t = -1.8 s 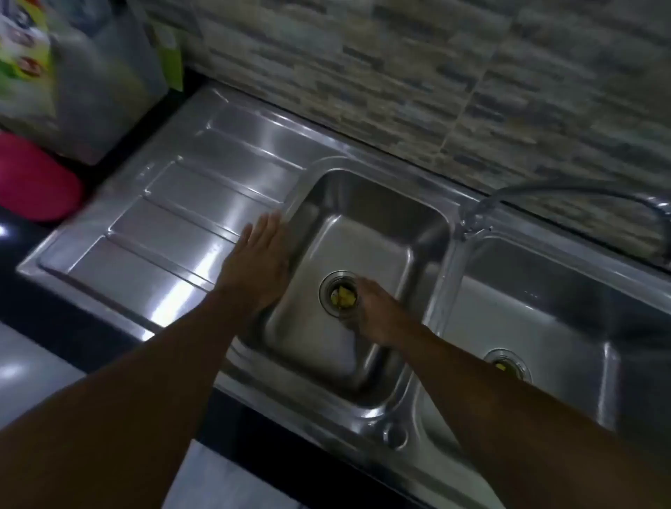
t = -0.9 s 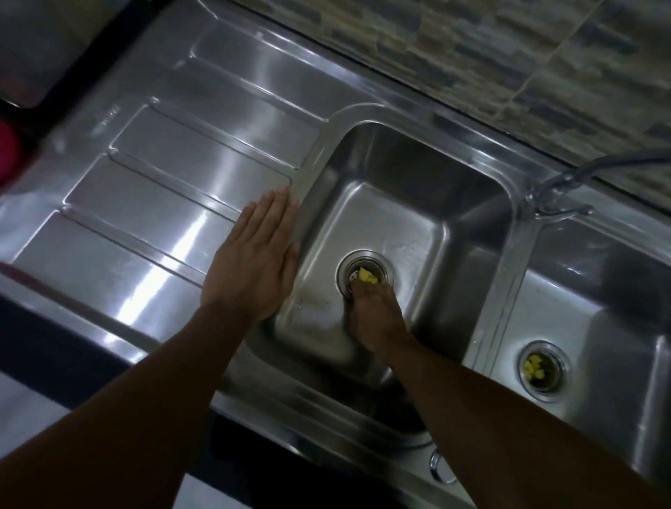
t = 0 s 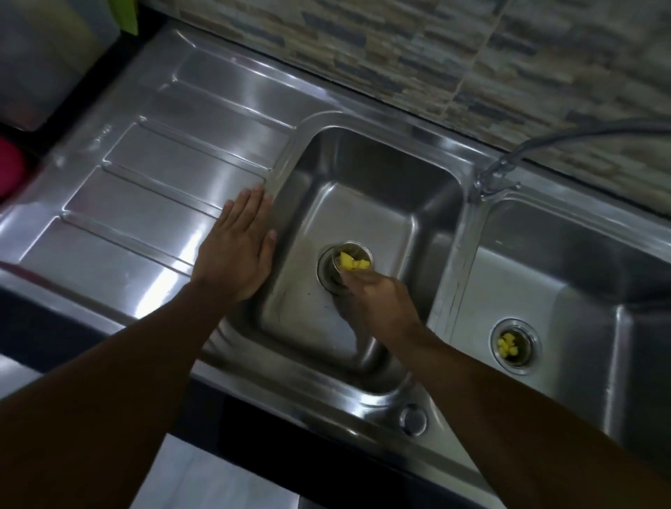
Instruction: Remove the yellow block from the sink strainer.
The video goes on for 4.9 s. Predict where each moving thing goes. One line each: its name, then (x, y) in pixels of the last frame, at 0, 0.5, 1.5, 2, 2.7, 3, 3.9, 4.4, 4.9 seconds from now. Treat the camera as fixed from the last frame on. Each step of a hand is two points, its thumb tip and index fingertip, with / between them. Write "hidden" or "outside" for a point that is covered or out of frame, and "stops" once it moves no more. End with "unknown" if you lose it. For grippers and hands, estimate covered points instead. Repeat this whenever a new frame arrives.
round metal sink strainer: (352, 260) (472, 257) (473, 355) (464, 361) (466, 369) stops
round metal sink strainer: (513, 345) (513, 345) (513, 345) (513, 345) (513, 345) (513, 345) (510, 344) (513, 347) (523, 396)
left hand: (274, 230)/(266, 196) (384, 289)/(381, 246) (474, 341)/(466, 293) (467, 341)/(465, 294) (477, 331)/(467, 284) (491, 300)/(482, 260) (499, 298)/(485, 257) stops
right hand: (354, 302)/(343, 265) (480, 298)/(472, 278) (483, 386)/(470, 367) (468, 387)/(468, 357) (503, 371)/(498, 349) (508, 364)/(504, 352) (514, 371)/(514, 359) (520, 373)/(528, 333) (532, 428)/(531, 375)

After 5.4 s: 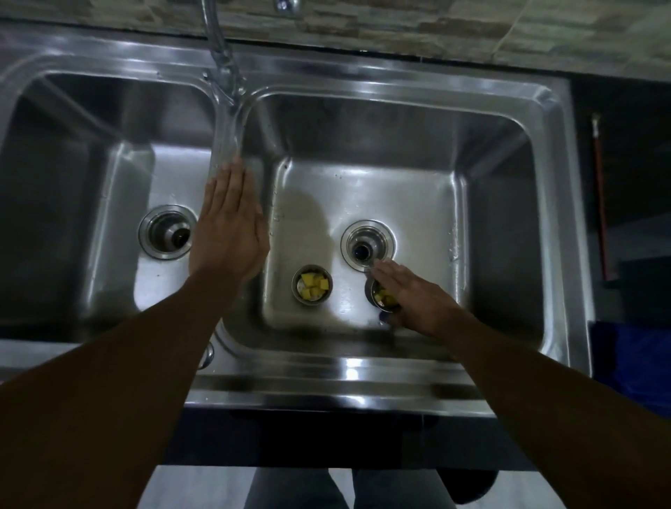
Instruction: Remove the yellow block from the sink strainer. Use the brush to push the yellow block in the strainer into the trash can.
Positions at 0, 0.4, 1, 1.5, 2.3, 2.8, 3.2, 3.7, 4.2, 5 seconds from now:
round metal sink strainer: (312, 285) (312, 285) (312, 285) (312, 285) (312, 285) (312, 285) (312, 285) (312, 285) (317, 284) (344, 275)
thin red paintbrush: (601, 197) (601, 197) (601, 197) (601, 197) (599, 184) (603, 193) (501, 219) (420, 277) (390, 296) (403, 312)
left hand: (256, 205)/(243, 167) (255, 206)/(243, 167) (253, 208)/(246, 167) (364, 309)/(359, 272) (463, 345)/(460, 307) (460, 342)/(456, 305) (449, 335)/(437, 303) (297, 309)/(300, 290) (321, 310)/(304, 254) (353, 311)/(344, 252)
right hand: (385, 314)/(372, 263) (386, 310)/(374, 265) (392, 299)/(388, 273) (488, 265)/(479, 236) (587, 221)/(595, 180) (605, 208)/(609, 194) (511, 225)/(500, 222) (405, 272)/(404, 257) (378, 276)/(371, 258) (396, 283)/(392, 257)

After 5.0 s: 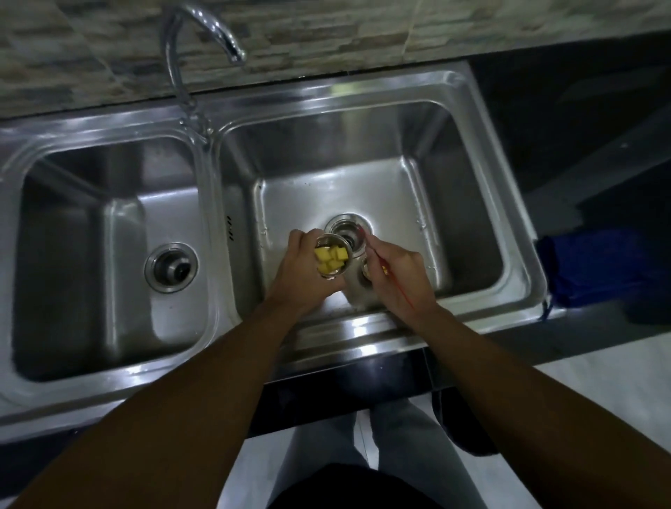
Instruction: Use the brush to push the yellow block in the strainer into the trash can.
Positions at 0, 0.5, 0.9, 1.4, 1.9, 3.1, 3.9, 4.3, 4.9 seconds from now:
round metal sink strainer: (331, 256) (443, 269) (591, 353) (595, 423) (534, 404) (513, 418) (513, 414) (512, 414) (509, 409)
thin red paintbrush: (386, 271) (513, 298) outside outside (580, 479) (540, 480) (549, 478) (559, 481) (553, 476)
left hand: (346, 282)/(326, 237) (461, 300)/(440, 241) (604, 390)/(600, 322) (597, 457)/(614, 399) (531, 425)/(547, 385) (512, 431)/(526, 400) (509, 427)/(526, 398) (509, 426)/(528, 399) (506, 421)/(524, 395)
right hand: (373, 247)/(365, 228) (505, 276)/(499, 248) outside outside (572, 470)/(567, 451) (536, 467)/(531, 450) (540, 454)/(534, 444) (549, 456)/(545, 445) (543, 448)/(536, 439)

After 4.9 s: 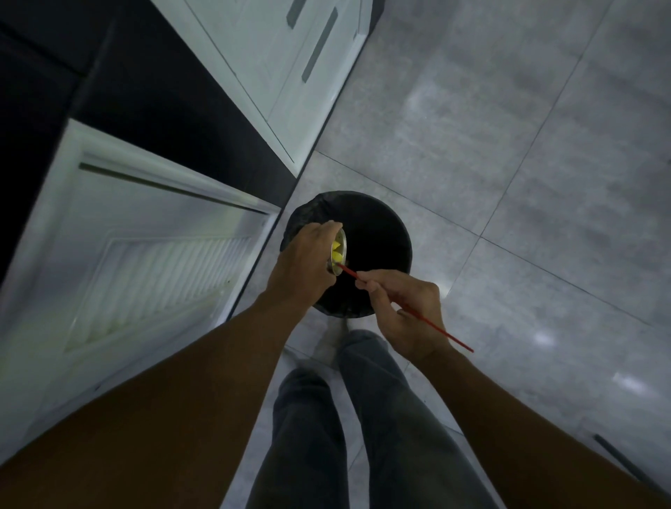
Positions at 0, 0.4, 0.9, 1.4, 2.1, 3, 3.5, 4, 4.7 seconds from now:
thin red paintbrush: (402, 305) (419, 302) (419, 307) (416, 310) (411, 301) (425, 305) (426, 299) (425, 297) (421, 301)
right hand: (373, 278)/(360, 274) (391, 276)/(379, 272) (389, 278)/(374, 274) (390, 280)/(376, 275) (378, 276)/(364, 269) (399, 280)/(387, 272) (400, 275)/(391, 268) (401, 274)/(394, 266) (393, 280)/(384, 273)

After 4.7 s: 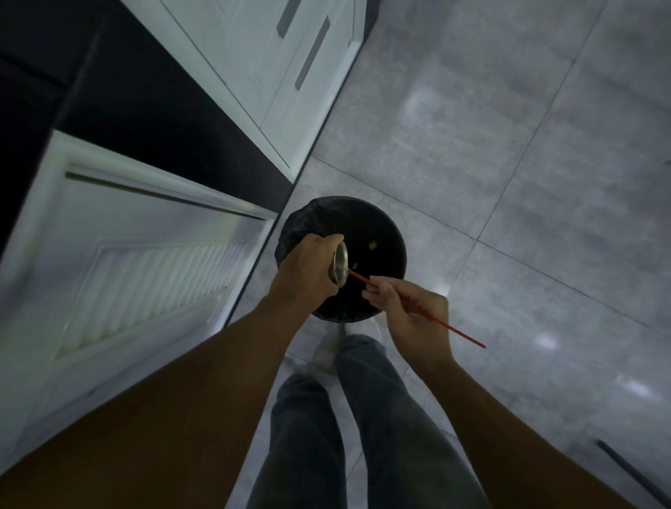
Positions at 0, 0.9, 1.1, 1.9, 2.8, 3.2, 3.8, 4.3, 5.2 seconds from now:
round metal sink strainer: (340, 263) (307, 260) (232, 275) outside outside outside outside outside hidden
round metal sink strainer: hidden hidden outside outside outside outside outside hidden (323, 260)
thin red paintbrush: (411, 305) (408, 327) (352, 365) hidden outside outside outside hidden (457, 384)
left hand: (338, 285)/(338, 230) (319, 302)/(289, 217) (250, 338)/(169, 220) outside outside outside outside unknown
right hand: (383, 285)/(374, 278) (385, 297)/(369, 267) (311, 330)/(279, 277) unknown

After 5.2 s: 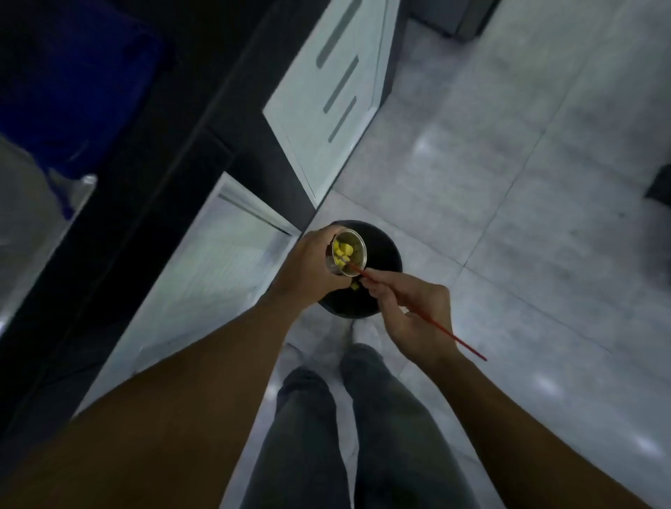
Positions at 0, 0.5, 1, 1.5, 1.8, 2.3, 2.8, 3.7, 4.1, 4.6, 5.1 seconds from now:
round metal sink strainer: (346, 253) (352, 254) (350, 263) (349, 266) (352, 266) (353, 264) (351, 264) (349, 265) stops
thin red paintbrush: (415, 311) (409, 291) (402, 300) (403, 300) (397, 297) (400, 298) (396, 298) (394, 296) (403, 298) (407, 297) (412, 300)
left hand: (352, 279)/(340, 228) (350, 276)/(353, 233) (349, 283)/(352, 244) (349, 285)/(352, 248) (351, 284)/(353, 246) (352, 282)/(355, 244) (349, 282)/(352, 244) (349, 282)/(350, 245) (349, 284)/(349, 246) stops
right hand: (381, 279)/(368, 268) (387, 269)/(378, 262) (384, 278)/(378, 270) (386, 276)/(380, 268) (381, 278)/(375, 269) (384, 277)/(377, 270) (378, 279)/(372, 271) (373, 277)/(365, 272) (383, 279)/(376, 272) (388, 282)/(384, 274) (392, 283)/(387, 275)

